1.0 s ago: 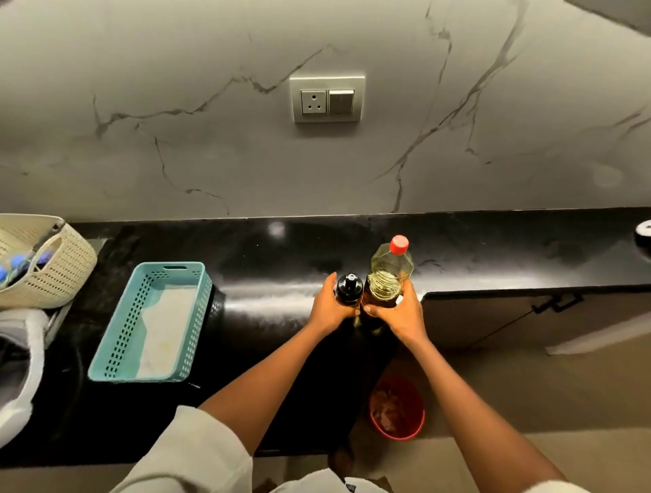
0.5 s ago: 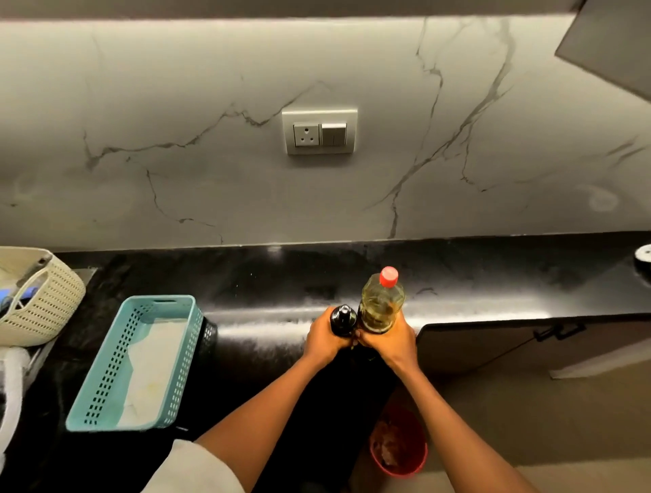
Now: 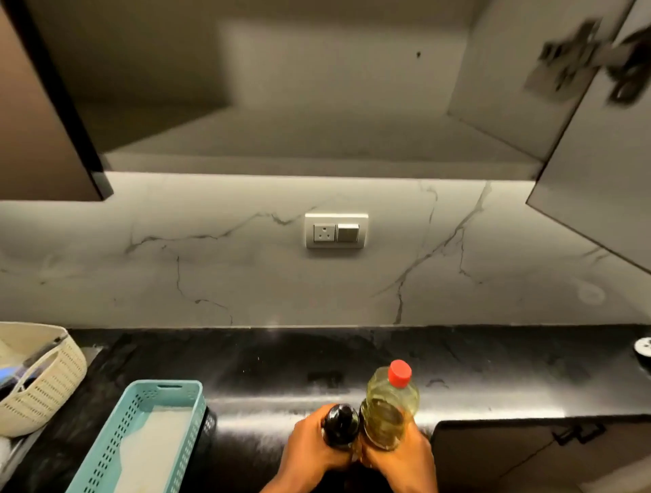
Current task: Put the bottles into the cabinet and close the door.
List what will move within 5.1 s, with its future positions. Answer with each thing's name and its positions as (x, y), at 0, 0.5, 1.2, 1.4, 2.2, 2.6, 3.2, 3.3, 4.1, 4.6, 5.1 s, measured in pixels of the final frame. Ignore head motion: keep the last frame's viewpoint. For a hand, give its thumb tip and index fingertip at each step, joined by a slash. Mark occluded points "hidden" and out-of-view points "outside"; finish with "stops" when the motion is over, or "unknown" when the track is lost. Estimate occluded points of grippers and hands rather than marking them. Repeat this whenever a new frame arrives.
small oil bottle with black cap: (342, 431) (271, 411) (263, 31) (259, 29) (259, 81) (258, 81) (259, 76) (264, 73) (269, 71) stops
tall oil bottle with red cap: (389, 409) (397, 357) outside outside outside (322, 1) (319, 4) (319, 7) (315, 16) stops
left hand: (362, 460)/(354, 415) (311, 467)/(303, 359) (303, 39)/(271, 39) (288, 47)/(259, 49) (279, 103)/(268, 81) (269, 102)/(248, 78) (262, 91)/(238, 76) (266, 94)/(242, 78) (275, 93)/(249, 82) (281, 101)/(252, 90) (282, 105)/(251, 91)
right hand: (352, 438)/(381, 399) outside/(343, 371) (298, 24)/(336, 13) (289, 37)/(325, 32) (274, 69)/(302, 57) (289, 95)/(328, 68) (294, 89)/(331, 76) (294, 86)/(330, 73) (298, 88)/(329, 68) stops

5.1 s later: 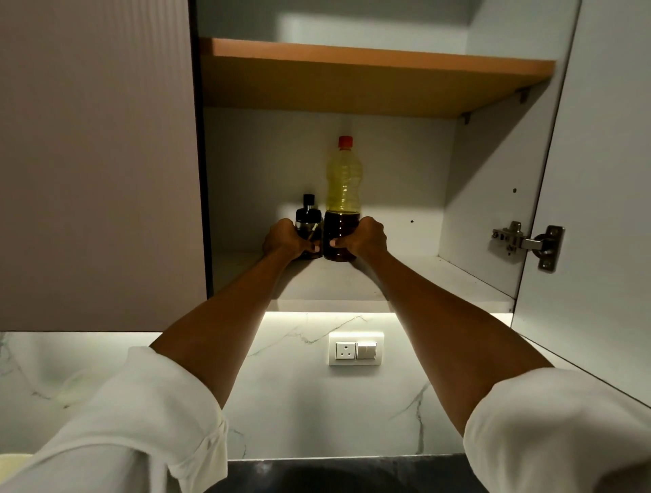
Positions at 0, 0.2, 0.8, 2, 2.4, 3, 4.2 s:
brown cabinet door with white inner side: (598, 203) (598, 203) (598, 203) outside outside (453, 132) (412, 157)
left hand: (318, 253)/(295, 243) (320, 247)/(297, 239) outside outside unknown
right hand: (332, 243)/(353, 230) (341, 242)/(362, 232) outside unknown

